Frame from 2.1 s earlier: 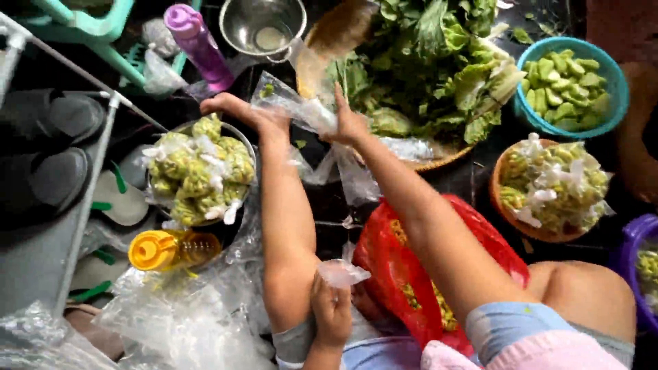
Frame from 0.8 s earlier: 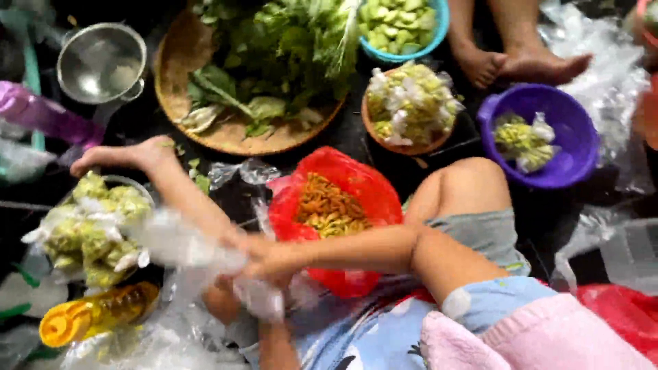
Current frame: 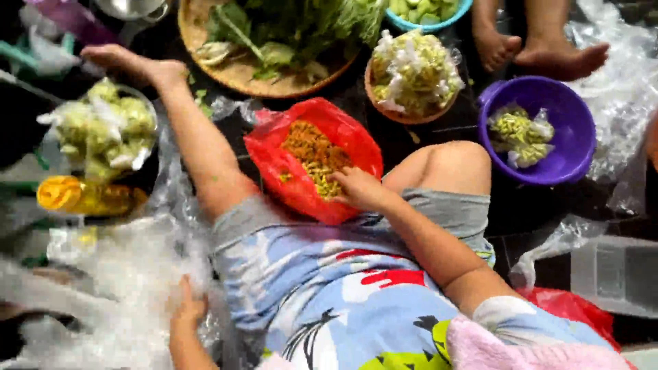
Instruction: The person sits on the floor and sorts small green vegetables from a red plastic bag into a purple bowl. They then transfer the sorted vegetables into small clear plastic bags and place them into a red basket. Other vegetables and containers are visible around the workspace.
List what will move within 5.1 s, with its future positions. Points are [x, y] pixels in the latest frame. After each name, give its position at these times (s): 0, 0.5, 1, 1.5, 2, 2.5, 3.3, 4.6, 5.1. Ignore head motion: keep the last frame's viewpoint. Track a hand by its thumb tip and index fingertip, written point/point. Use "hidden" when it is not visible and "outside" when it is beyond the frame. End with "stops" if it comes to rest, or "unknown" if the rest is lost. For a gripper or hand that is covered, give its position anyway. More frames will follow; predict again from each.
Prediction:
left hand: [95, 51]/[92, 64] [191, 277]/[161, 261] [234, 176]/[226, 172] [260, 161]/[255, 138] [179, 232]/[155, 221] [227, 147]/[207, 135] [219, 96]/[193, 77] [145, 210]/[92, 206] [105, 59]/[87, 65]

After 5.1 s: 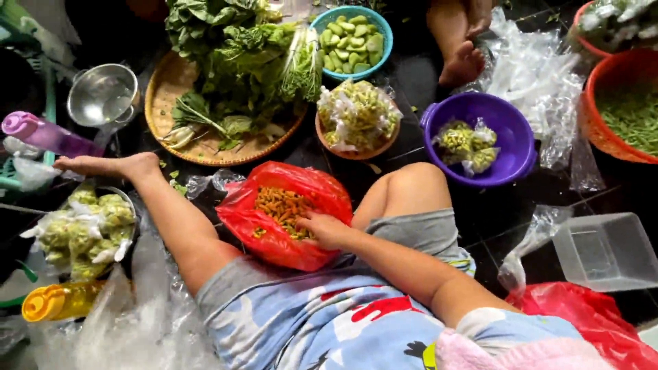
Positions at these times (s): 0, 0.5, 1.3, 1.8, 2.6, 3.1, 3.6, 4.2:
small clear plastic bag: hidden [258, 217] [264, 216] [277, 202] [271, 215] [286, 226] [301, 224] [299, 228]
left hand: [67, 162]/[54, 169] [284, 244]/[290, 239] [308, 243]/[307, 241] [297, 232]/[295, 230] [295, 232]/[297, 232] [299, 235]/[295, 226] [307, 232]/[299, 226] [301, 234]/[295, 229]
right hand: [299, 243]/[297, 230] [302, 234]/[282, 223] [298, 220]/[301, 212] [299, 219]/[295, 208] [294, 220]/[291, 207] [295, 219]/[294, 206] [299, 220]/[295, 206] [301, 224]/[295, 211]

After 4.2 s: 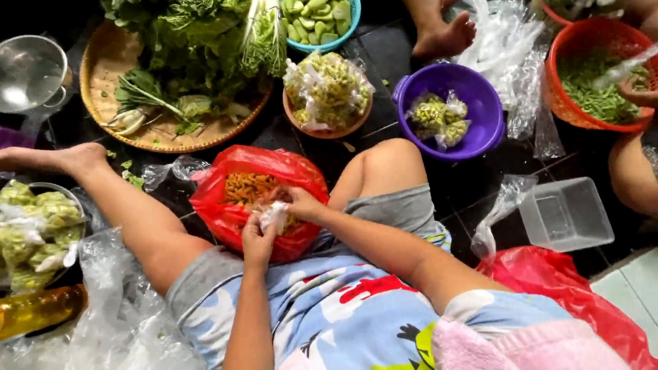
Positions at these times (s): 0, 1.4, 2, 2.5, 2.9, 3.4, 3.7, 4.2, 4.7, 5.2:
small clear plastic bag: [273, 216] [271, 196] [239, 212] [228, 203] [250, 210] [260, 203] [265, 214] [277, 206] [277, 199] [260, 198]
handful of small green chilies: hidden hidden hidden hidden [293, 192] [285, 186] [278, 200] [281, 184] [285, 168] [267, 190]
left hand: [276, 222]/[270, 216] [281, 215]/[271, 214] [255, 232]/[239, 228] [240, 219]/[235, 216] [249, 224]/[249, 219] [261, 219]/[258, 217] [261, 222]/[262, 214] [280, 222]/[279, 216] [275, 212]/[277, 204] [276, 213]/[276, 208]
right hand: [275, 211]/[268, 198] [289, 198]/[286, 196] [275, 206]/[266, 185] [260, 220]/[255, 201] [277, 175]/[276, 182] [270, 171]/[267, 176] [261, 208]/[254, 204] [284, 203]/[278, 198] [277, 152]/[272, 154] [259, 178]/[258, 174]

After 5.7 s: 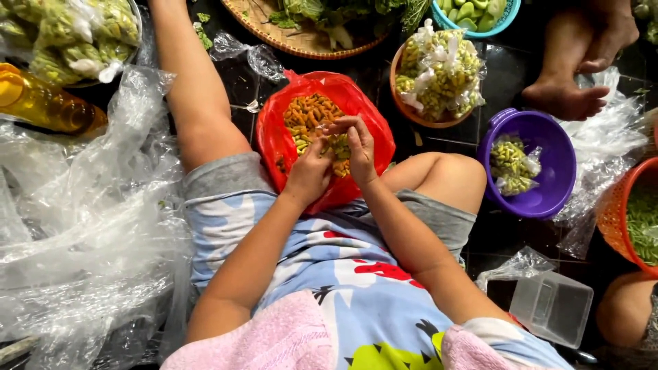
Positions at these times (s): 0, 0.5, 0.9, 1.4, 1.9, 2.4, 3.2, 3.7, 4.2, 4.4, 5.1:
small clear plastic bag: [329, 144] [322, 135] [326, 136] [328, 140] [325, 145] [324, 144] [320, 133] [317, 136] [324, 136] [326, 142] [316, 145]
left hand: [331, 164]/[333, 158] [324, 157]/[326, 150] [325, 158]/[329, 152] [325, 160]/[329, 155] [323, 162]/[327, 156] [321, 154]/[331, 146] [315, 151]/[316, 142] [315, 142]/[314, 131] [314, 143]/[308, 138] [309, 139]/[312, 136] [309, 138]/[308, 137]
right hand: [351, 126]/[334, 119] [326, 140]/[330, 116] [334, 135]/[334, 118] [347, 124]/[344, 112] [336, 138]/[320, 128] [329, 142]/[332, 132] [341, 124]/[336, 112] [315, 155]/[328, 125] [328, 135]/[327, 131] [331, 138]/[325, 123] [315, 150]/[322, 134]

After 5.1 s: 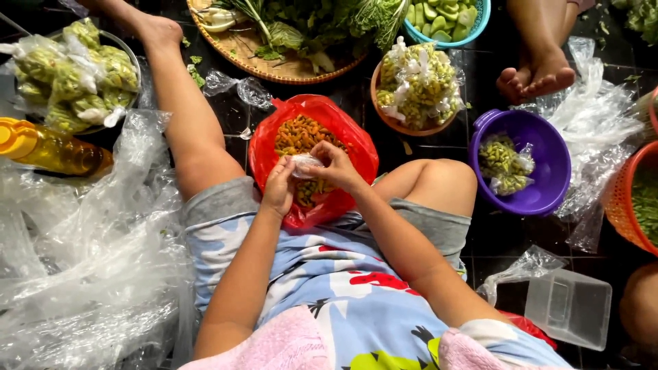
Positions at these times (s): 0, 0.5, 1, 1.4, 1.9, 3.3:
small clear plastic bag: [304, 165] [301, 167] [307, 165] [310, 154] [293, 146] [302, 148]
left hand: [297, 159]/[296, 159] [296, 164]/[290, 155] [311, 177]/[305, 175] [312, 173]/[313, 171] [304, 162]/[302, 156] [309, 166]/[307, 164]
right hand: [304, 170]/[310, 154] [314, 167]/[305, 166] [319, 167]/[315, 162] [321, 153]/[315, 140] [300, 183]/[310, 160] [328, 140]/[318, 150]

